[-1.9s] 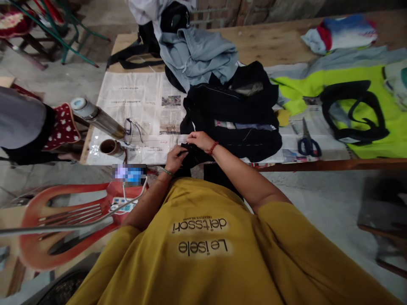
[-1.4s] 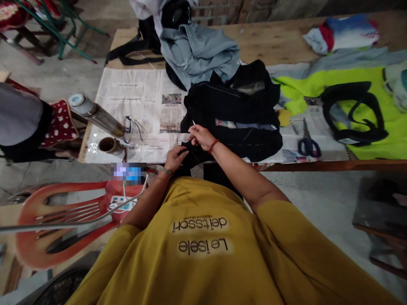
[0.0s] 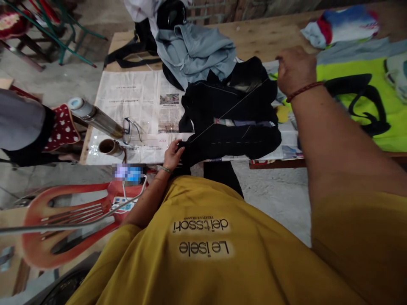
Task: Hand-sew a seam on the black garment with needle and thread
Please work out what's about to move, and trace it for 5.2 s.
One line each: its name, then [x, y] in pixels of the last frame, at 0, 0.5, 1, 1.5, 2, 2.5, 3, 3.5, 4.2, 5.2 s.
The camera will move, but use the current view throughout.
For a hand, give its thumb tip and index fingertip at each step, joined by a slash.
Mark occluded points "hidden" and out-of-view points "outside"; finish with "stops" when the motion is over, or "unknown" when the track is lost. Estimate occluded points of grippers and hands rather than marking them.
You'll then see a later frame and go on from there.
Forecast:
sewing needle with light thread: [277, 59] [204, 134] [200, 141] [200, 141] [201, 141] [199, 136] [187, 139] [186, 141] [184, 141] [182, 142]
right hand: [275, 62]/[269, 60] [206, 132]/[202, 133] [200, 145]/[198, 145] [200, 146]/[197, 146] [202, 144]/[199, 145] [202, 134]/[194, 127] [190, 140]/[187, 142] [190, 142]/[187, 145] [183, 140]/[184, 141] [182, 145]/[183, 146]

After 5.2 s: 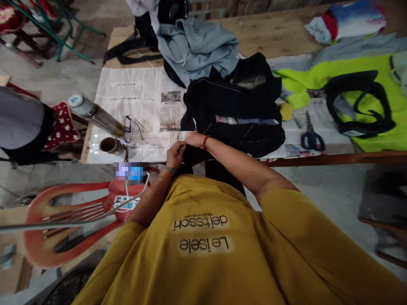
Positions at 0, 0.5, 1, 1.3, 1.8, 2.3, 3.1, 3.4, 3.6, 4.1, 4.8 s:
sewing needle with light thread: [184, 141] [190, 126] [190, 144] [190, 145] [190, 144] [189, 144] [192, 146] stops
left hand: [184, 146]/[185, 145] [183, 144]/[181, 138] [183, 145]/[181, 138] stops
right hand: [184, 143]/[185, 145] [192, 128]/[189, 129] [185, 150]/[187, 148] [186, 148]/[187, 149] [187, 148]/[187, 148] [186, 148]/[186, 149] [191, 152]/[190, 155] stops

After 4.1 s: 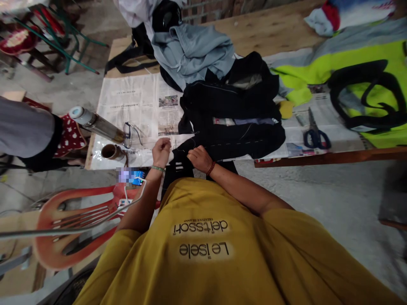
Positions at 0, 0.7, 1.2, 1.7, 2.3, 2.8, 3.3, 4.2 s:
left hand: [170, 143]/[170, 140] [179, 156]/[182, 152] [181, 154]/[184, 154] [179, 152]/[179, 154] [181, 153]/[183, 152] [181, 153]/[183, 152] [181, 156]/[177, 147] [180, 152]/[180, 151]

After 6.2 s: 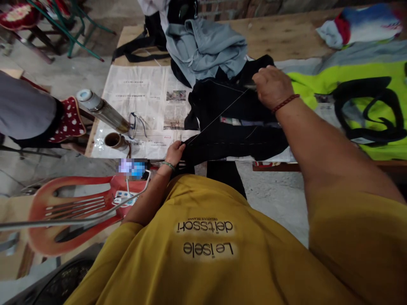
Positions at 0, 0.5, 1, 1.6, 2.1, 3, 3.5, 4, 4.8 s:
sewing needle with light thread: [254, 79] [259, 71] [223, 134] [228, 138] [228, 139] [228, 139] [228, 140] [222, 135] [193, 147]
right hand: [251, 84]/[246, 81] [255, 76]/[252, 75] [222, 142]/[222, 138] [226, 142]/[226, 145] [227, 142]/[226, 144] [227, 142]/[226, 145] [227, 142]/[226, 144] [225, 141]/[218, 134] [192, 151]/[191, 151]

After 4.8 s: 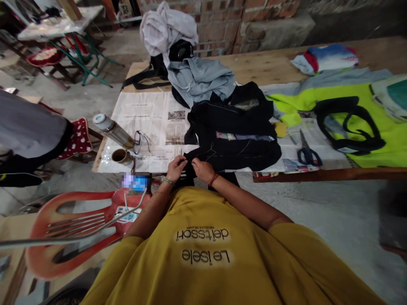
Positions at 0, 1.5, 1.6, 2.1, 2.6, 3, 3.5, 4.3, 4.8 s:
right hand: [192, 164]/[192, 164] [193, 165]/[192, 164] [193, 165]/[192, 164] [193, 164]/[192, 164] [191, 165]/[190, 163] [191, 166]/[191, 169] [194, 155]/[195, 158] [188, 154]/[188, 155] [188, 155]/[189, 157]

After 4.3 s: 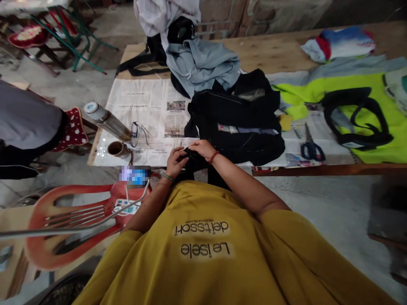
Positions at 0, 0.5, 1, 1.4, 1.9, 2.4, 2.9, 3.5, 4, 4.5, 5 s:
sewing needle with light thread: [188, 147] [188, 148] [189, 148] [188, 149] [188, 147] [188, 149] [188, 149] [189, 150] [190, 149] [190, 143] [205, 119]
right hand: [188, 148]/[188, 148] [188, 149]/[189, 150] [190, 148]/[189, 150] [189, 149]/[188, 151] [189, 146]/[188, 147] [188, 151]/[188, 149] [189, 150]/[187, 149] [189, 150]/[187, 146] [190, 148]/[190, 148] [188, 137]/[190, 138] [208, 121]/[202, 121]

